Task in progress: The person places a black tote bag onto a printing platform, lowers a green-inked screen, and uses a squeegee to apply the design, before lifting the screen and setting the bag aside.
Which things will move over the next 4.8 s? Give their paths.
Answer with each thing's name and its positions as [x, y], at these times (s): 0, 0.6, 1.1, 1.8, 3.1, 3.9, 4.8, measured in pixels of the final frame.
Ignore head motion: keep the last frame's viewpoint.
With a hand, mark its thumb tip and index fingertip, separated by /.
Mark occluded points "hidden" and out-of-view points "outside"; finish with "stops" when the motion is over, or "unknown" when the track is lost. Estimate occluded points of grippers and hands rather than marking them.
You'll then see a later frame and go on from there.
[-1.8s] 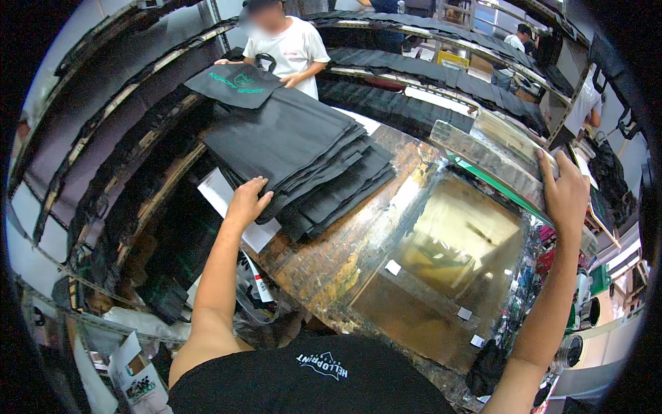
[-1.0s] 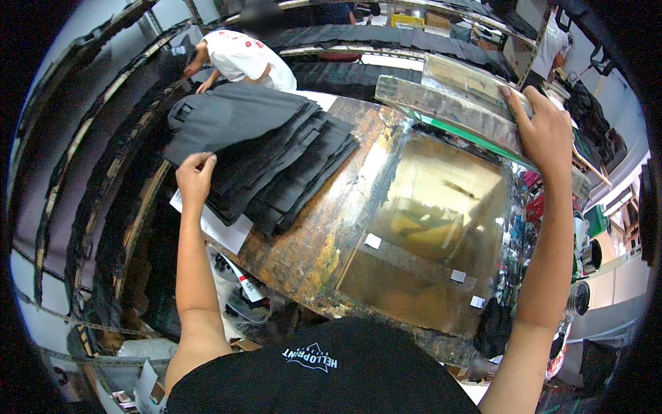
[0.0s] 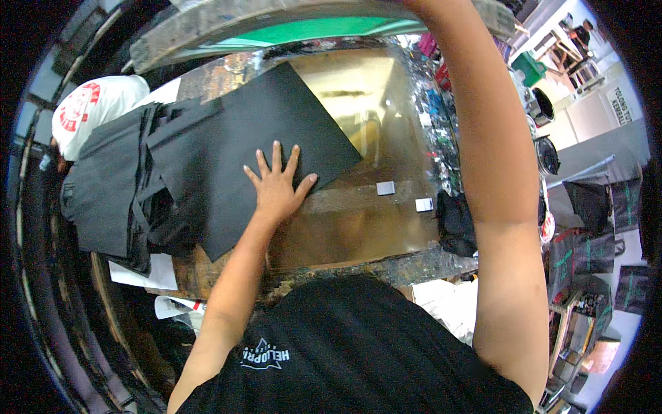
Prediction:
black tote bag: [251, 150] [328, 121] [330, 127] [222, 138] stops
green-inked printing screen frame: [300, 26] [299, 32] [290, 38] [312, 41] [325, 127] stops
wooden squeegee: hidden hidden hidden hidden [307, 67] [306, 50] [314, 109]
left hand: [312, 176]/[296, 149] [383, 163]/[374, 129] [385, 171]/[378, 138] [265, 155]/[248, 133] [285, 236]/[244, 200] [276, 135]/[244, 96] [310, 118]/[283, 116]
right hand: outside outside outside outside [338, 77]/[333, 52] [333, 50]/[326, 34] [346, 104]/[340, 97]

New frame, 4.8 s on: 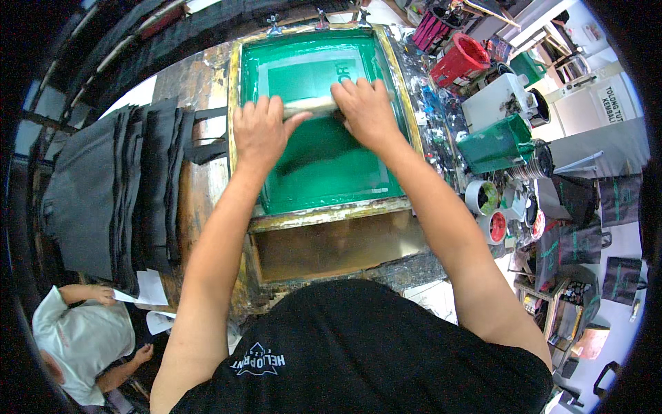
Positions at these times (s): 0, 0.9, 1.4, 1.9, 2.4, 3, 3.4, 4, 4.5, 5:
black tote bag: [210, 137] [210, 137] [210, 137] [210, 137] [210, 137] [323, 119] [332, 116] [290, 160] stops
green-inked printing screen frame: [321, 126] [321, 126] [323, 121] [305, 55] [301, 18] [302, 13] [320, 12] [320, 29] [333, 27] [349, 25]
wooden squeegee: [310, 107] [326, 201] [321, 200] [250, 27] [232, 3] outside outside hidden hidden hidden
left hand: [305, 116]/[275, 114] [272, 230]/[237, 210] [260, 231]/[220, 210] [188, 155]/[133, 150] [353, 235]/[333, 186] [300, 205]/[301, 193] [279, 171]/[285, 156] [194, 171]/[198, 162] [212, 166]/[201, 154] [212, 165]/[204, 152]
right hand: [345, 102]/[339, 94] [351, 217]/[353, 192] [336, 223]/[363, 185] outside outside unknown

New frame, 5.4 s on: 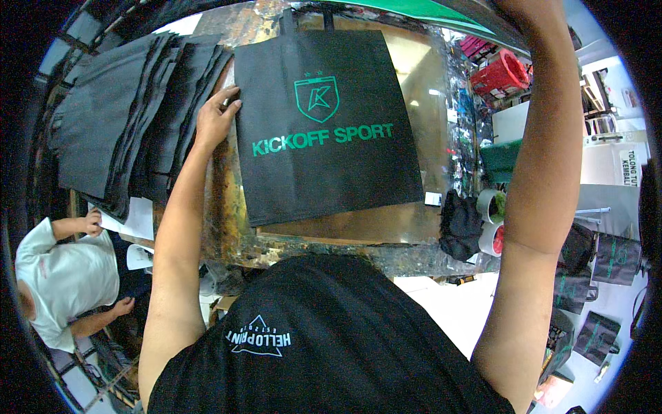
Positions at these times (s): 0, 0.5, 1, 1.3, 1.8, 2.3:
green-inked printing screen frame: [424, 8] [429, 12] [407, 3] stops
left hand: [238, 102]/[236, 88] [245, 96]/[245, 83] [249, 89]/[248, 79] [249, 89]/[248, 79] unknown

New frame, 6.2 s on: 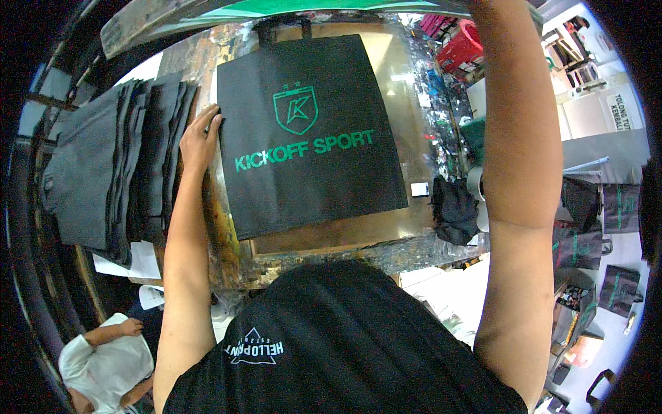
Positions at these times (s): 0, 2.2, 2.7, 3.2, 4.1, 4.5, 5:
black tote bag: [305, 132] [309, 137] [307, 132] [310, 133] [142, 157] [80, 214] [68, 257]
left hand: [219, 116]/[215, 107] [349, 134]/[363, 126] [277, 89]/[280, 73] [243, 75]/[232, 59] [50, 153]/[56, 148] [65, 267]/[70, 270] [139, 227]/[132, 227]

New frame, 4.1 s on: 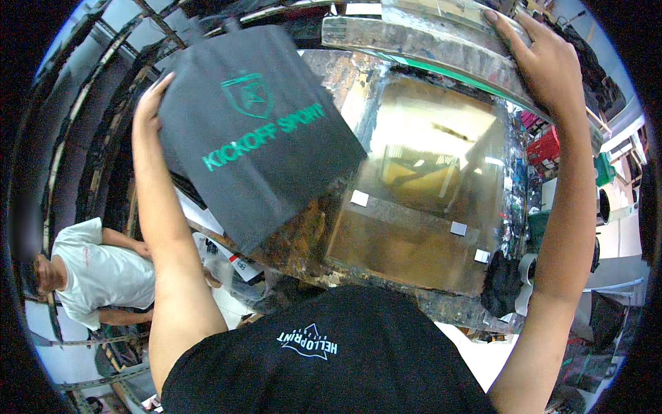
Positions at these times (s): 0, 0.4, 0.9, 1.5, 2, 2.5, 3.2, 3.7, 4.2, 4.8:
black tote bag: [261, 129] [165, 145] [160, 162] [160, 162] hidden hidden hidden hidden hidden hidden
black tote bag: [171, 155] [171, 155] [171, 155] [207, 116] [294, 122] [417, 146] [429, 156] [336, 116] stops
green-inked printing screen frame: [455, 64] [430, 60] [447, 53] [450, 57] [452, 57] [466, 73] [470, 76] [444, 63] [431, 129] [434, 139]
wooden squeegee: [455, 16] [434, 7] [451, 3] outside [437, 5] hidden hidden [449, 25] [429, 165] [419, 182]
left hand: [175, 74]/[180, 75] [124, 177]/[127, 183] [248, 180]/[241, 176] [235, 140]/[222, 138] [361, 153]/[360, 154] [425, 200]/[424, 159] [439, 212]/[437, 170] [422, 194]/[415, 157] [371, 202]/[349, 160] [363, 223]/[335, 176]
right hand: [522, 40]/[493, 11] [512, 32]/[505, 13] [498, 17]/[516, 19] [518, 30]/outside [494, 10]/[510, 22] outside/[514, 39] [482, 3]/[509, 35] [482, 31]/[514, 46] [457, 191]/[470, 165] [446, 206]/[455, 176]

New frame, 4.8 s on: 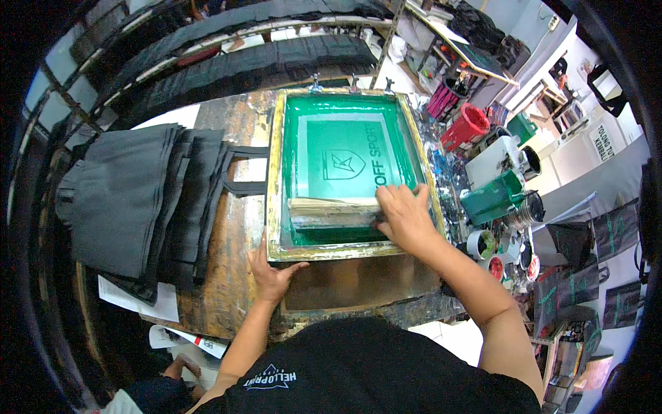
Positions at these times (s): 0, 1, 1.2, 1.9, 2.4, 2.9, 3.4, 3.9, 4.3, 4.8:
green-inked printing screen frame: [350, 166] [352, 172] [349, 171] [350, 178] [350, 178] [350, 178] [350, 178] [350, 178] [352, 174] [353, 105]
wooden squeegee: [346, 212] [333, 94] [331, 95] [334, 97] [337, 124] [344, 199] [347, 238] [347, 251] [350, 238] [342, 89]
left hand: [305, 266]/[264, 230] [303, 275]/[264, 240] [301, 275]/[266, 240] [332, 103]/[308, 93] [334, 130]/[307, 123] [340, 208]/[313, 199] [343, 248]/[314, 243] [296, 270]/[266, 241] [288, 264]/[257, 237] [281, 176]/[228, 141]
right hand: [380, 225]/[380, 196] [355, 107]/[353, 82] [358, 106]/[356, 83] [356, 108]/[354, 91] [363, 129]/[360, 116] [380, 198]/[374, 189] [384, 237]/[378, 228] [373, 268]/[372, 243] [379, 253]/[384, 224] [383, 59]/[426, 79]

